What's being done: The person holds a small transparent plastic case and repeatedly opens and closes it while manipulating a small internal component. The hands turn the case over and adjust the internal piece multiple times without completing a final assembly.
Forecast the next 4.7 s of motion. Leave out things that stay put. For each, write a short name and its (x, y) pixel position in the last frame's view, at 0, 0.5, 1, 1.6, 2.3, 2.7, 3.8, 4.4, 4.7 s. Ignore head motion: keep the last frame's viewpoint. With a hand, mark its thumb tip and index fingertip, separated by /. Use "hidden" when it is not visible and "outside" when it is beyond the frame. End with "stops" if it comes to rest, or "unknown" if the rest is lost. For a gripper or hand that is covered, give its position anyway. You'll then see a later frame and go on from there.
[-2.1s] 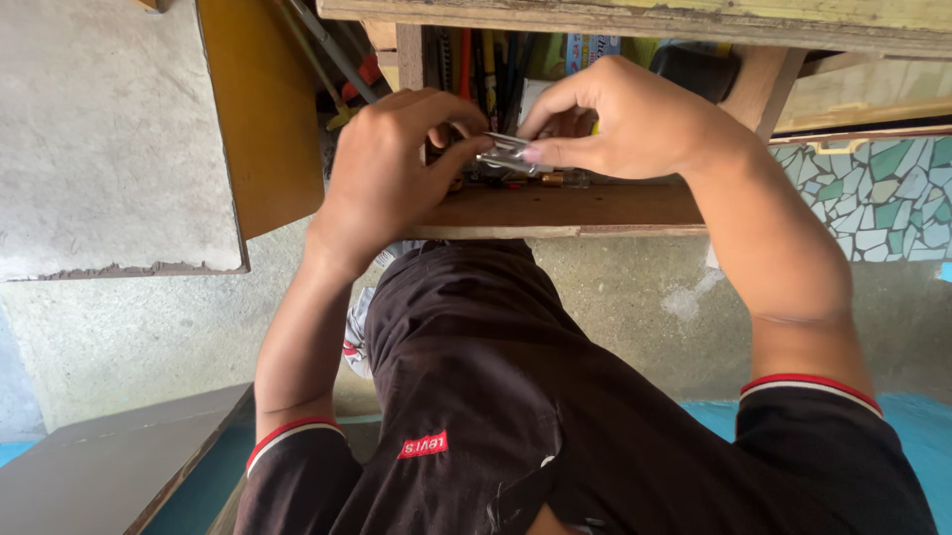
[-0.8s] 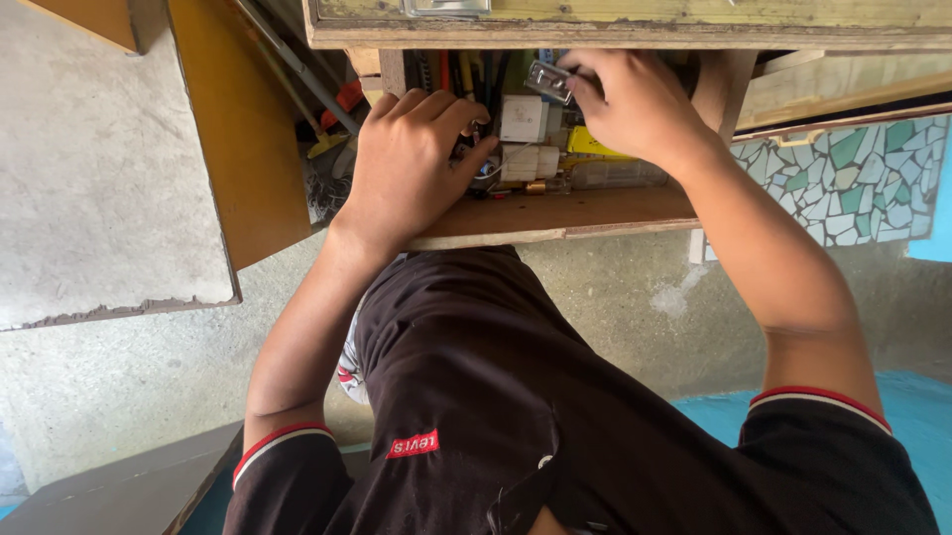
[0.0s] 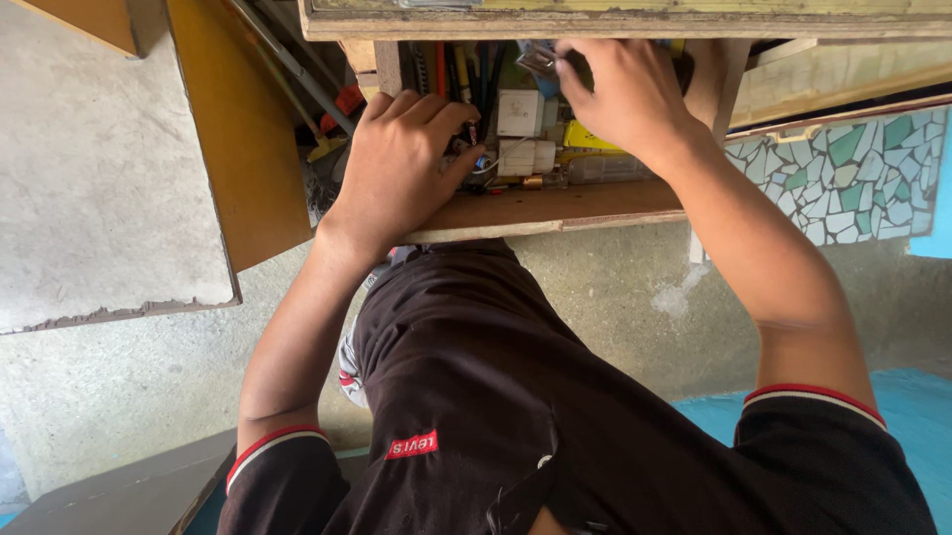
small clear plastic case with metal insert: (538, 59) (547, 59) (519, 75) hidden hidden hidden hidden hidden hidden
small transparent rectangular plastic case: (437, 3) (437, 3) (437, 3) (437, 3) outside (470, 6) (423, 124) (418, 136) (420, 126)
left hand: (476, 150)/(462, 119) (484, 153)/(472, 117) (495, 154)/(486, 111) (433, 41)/(425, 23) (442, 45)/outside (462, 108)/(408, 26) (429, 154)/(423, 131) (428, 154)/(424, 141) (426, 151)/(418, 129)
right hand: (558, 61)/(552, 61) (566, 58)/(560, 50) (546, 70)/(540, 48) (540, 77)/(538, 64) (493, 19)/outside (504, 63)/outside (470, 137)/(452, 115) (460, 147)/(452, 126) (453, 118)/(447, 89)

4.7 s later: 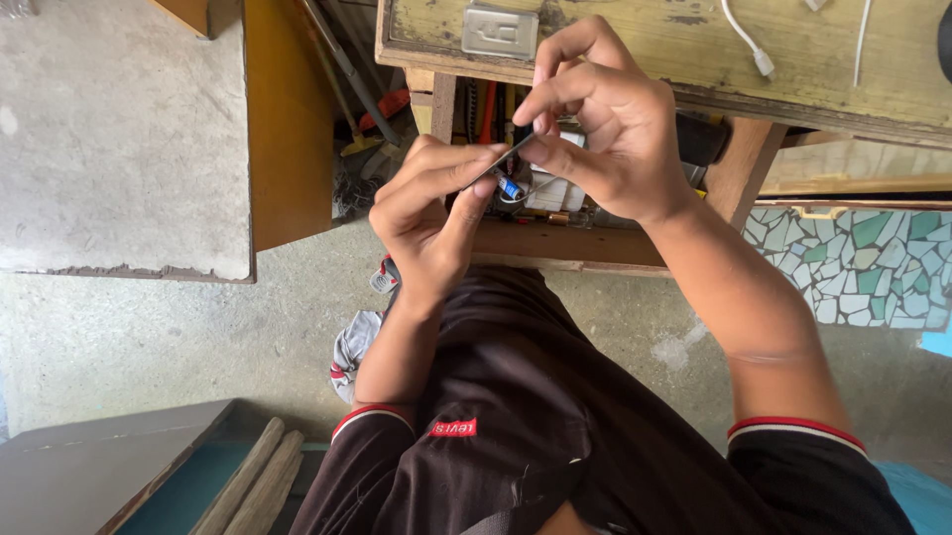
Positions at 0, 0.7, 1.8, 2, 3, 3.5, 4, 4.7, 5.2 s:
small transparent rectangular plastic case: (500, 159) (537, 141) (498, 162) (501, 164) (494, 180) (486, 171) (489, 163) (491, 165) (489, 172)
left hand: (491, 178)/(490, 157) (494, 170)/(477, 122) (486, 179)/(479, 169) (490, 183)/(482, 170) (487, 189)/(485, 177) (496, 182)/(480, 166) (493, 175)/(479, 162) (495, 176)/(481, 163) (495, 185)/(481, 175)
right hand: (525, 153)/(522, 124) (542, 140)/(547, 155) (536, 165)/(529, 156) (536, 167)/(532, 162) (536, 183)/(526, 174) (518, 175)/(519, 162) (510, 172)/(522, 167) (514, 174)/(533, 175) (516, 181)/(531, 184)

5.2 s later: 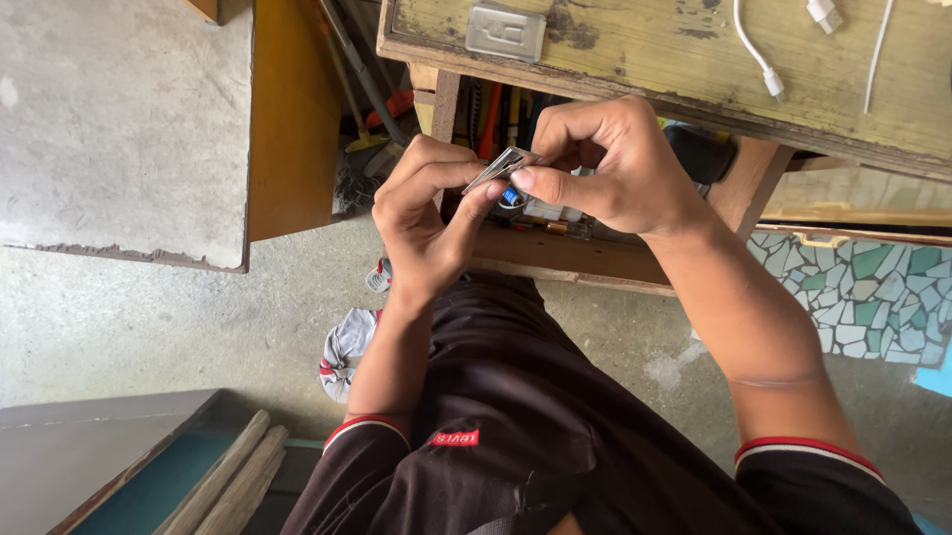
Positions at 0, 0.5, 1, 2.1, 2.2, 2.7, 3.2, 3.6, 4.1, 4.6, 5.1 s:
right hand: (523, 181)/(538, 186) (518, 180)/(532, 169) (517, 190)/(526, 177) (516, 176)/(535, 179) (516, 177)/(535, 181) (520, 178)/(537, 178) (520, 170)/(531, 169) (522, 176)/(539, 173) (521, 177)/(561, 177) stops

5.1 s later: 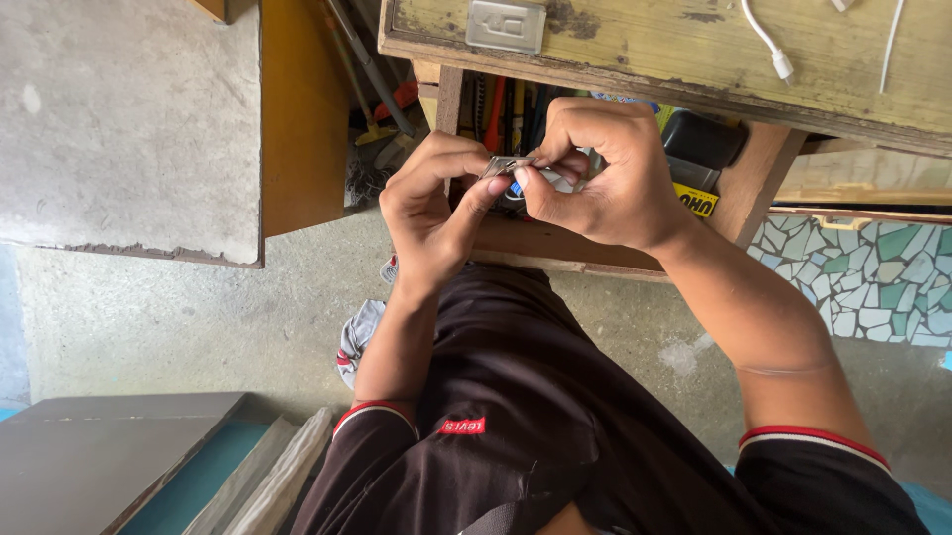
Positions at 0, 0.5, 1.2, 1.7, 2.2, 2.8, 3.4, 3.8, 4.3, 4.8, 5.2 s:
small transparent rectangular plastic case: (507, 166) (503, 158) (516, 143) (511, 156) (491, 153) (479, 141) (504, 148) (509, 151) stops
left hand: (502, 181)/(492, 164) (499, 176)/(490, 163) (497, 169)/(488, 151) (503, 178)/(488, 140) (480, 172)/(469, 155) (468, 162)/(447, 132) (486, 171)/(478, 153) (487, 170)/(483, 153) (490, 169)/(487, 148) (487, 163)/(480, 139) (488, 160)/(477, 125)
right hand: (521, 170)/(553, 174) (517, 168)/(523, 160) (525, 150)/(528, 140) (516, 159)/(515, 153) (496, 173)/(490, 145) (509, 153)/(514, 145) (500, 157)/(501, 147) (506, 159)/(507, 149) (514, 157)/(514, 150) stops

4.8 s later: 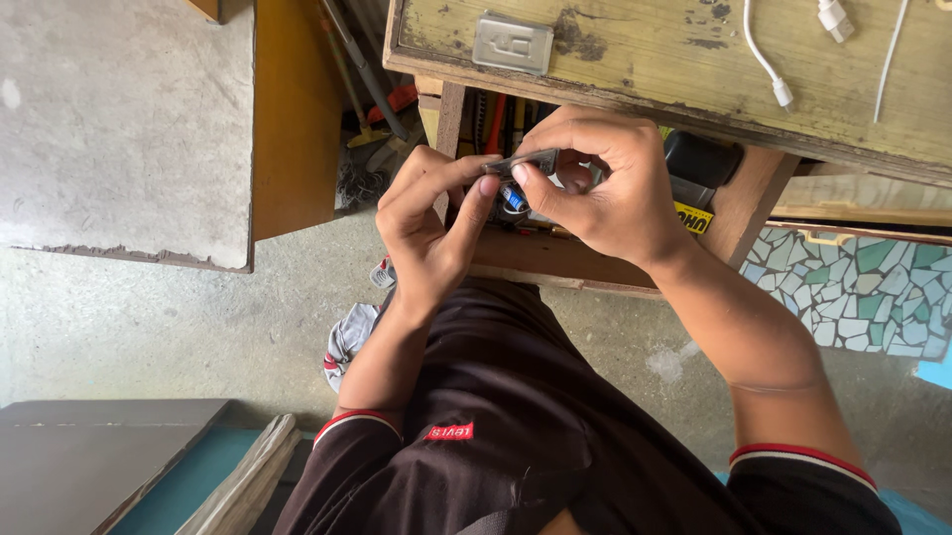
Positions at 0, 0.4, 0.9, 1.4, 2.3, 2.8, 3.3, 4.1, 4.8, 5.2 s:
small transparent rectangular plastic case: (521, 162) (520, 162) (517, 160) (515, 173) (521, 177) (513, 180) (519, 175) (532, 188) (537, 161) (524, 172)
left hand: (494, 178)/(488, 155) (495, 175)/(486, 141) (492, 179)/(484, 155) (489, 181)/(482, 160) (492, 186)/(493, 168) (484, 184)/(483, 173) (489, 190)/(488, 176) (515, 202)/(508, 160) (508, 202)/(497, 166) (498, 196)/(491, 189)
right hand: (518, 170)/(522, 163) (520, 168)/(520, 162) (520, 168)/(522, 159) (518, 187)/(521, 177) (526, 199)/(526, 177) (529, 201)/(531, 176) (535, 207)/(531, 174) (542, 222)/(532, 164) (516, 185)/(521, 129) (514, 177)/(525, 129)

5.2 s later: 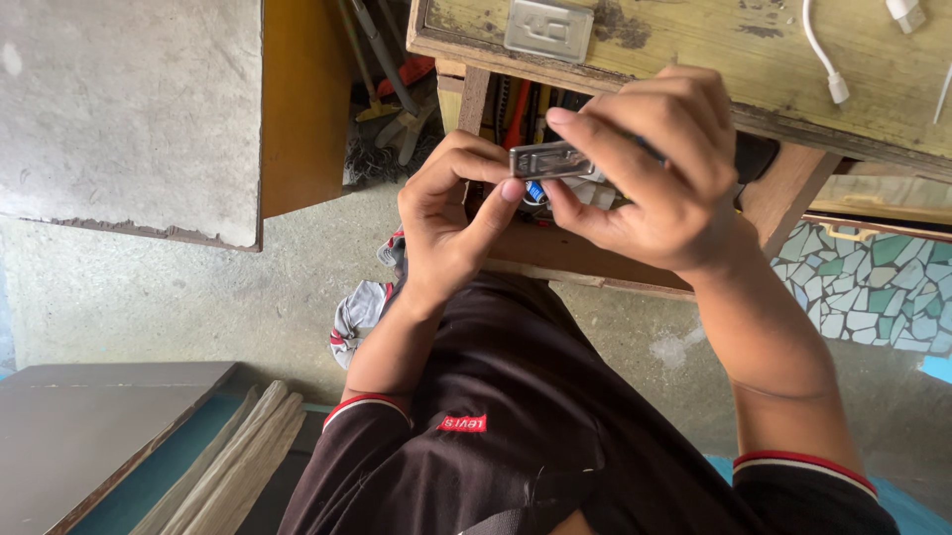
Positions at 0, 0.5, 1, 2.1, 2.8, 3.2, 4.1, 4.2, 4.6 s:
small transparent rectangular plastic case: (550, 160) (539, 141) (540, 144) (561, 129) (545, 136) (535, 125) (540, 141) (540, 143) (539, 151)
left hand: (519, 184)/(513, 177) (529, 190)/(518, 191) (534, 190)/(522, 190) (547, 191)/(503, 128) (548, 187)/(505, 139) (521, 170)/(493, 112) (521, 179)/(503, 114) (524, 186)/(504, 115) (523, 183)/(510, 124)
right hand: (539, 165)/(556, 115) (557, 155)/(593, 83) (563, 162)/(561, 106) (585, 128)/(589, 80) (565, 139)/(570, 86) (566, 146)/(550, 68) (577, 166)/(572, 110) (579, 166)/(574, 112) (579, 180)/(567, 121)

